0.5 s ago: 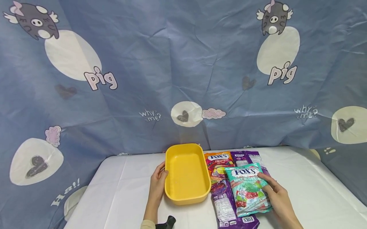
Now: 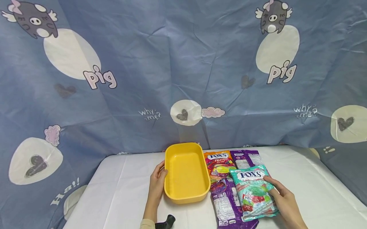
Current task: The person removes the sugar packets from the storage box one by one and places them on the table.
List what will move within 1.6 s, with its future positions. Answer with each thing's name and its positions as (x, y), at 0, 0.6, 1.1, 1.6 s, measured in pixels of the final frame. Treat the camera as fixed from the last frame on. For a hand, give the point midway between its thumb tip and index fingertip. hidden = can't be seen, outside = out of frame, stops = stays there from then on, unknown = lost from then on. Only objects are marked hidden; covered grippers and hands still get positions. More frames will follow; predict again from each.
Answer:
teal Fox's Mint Blossom candy bag: (255, 193) (262, 198) stops
right hand: (262, 182) (270, 188) (272, 190) (275, 187)

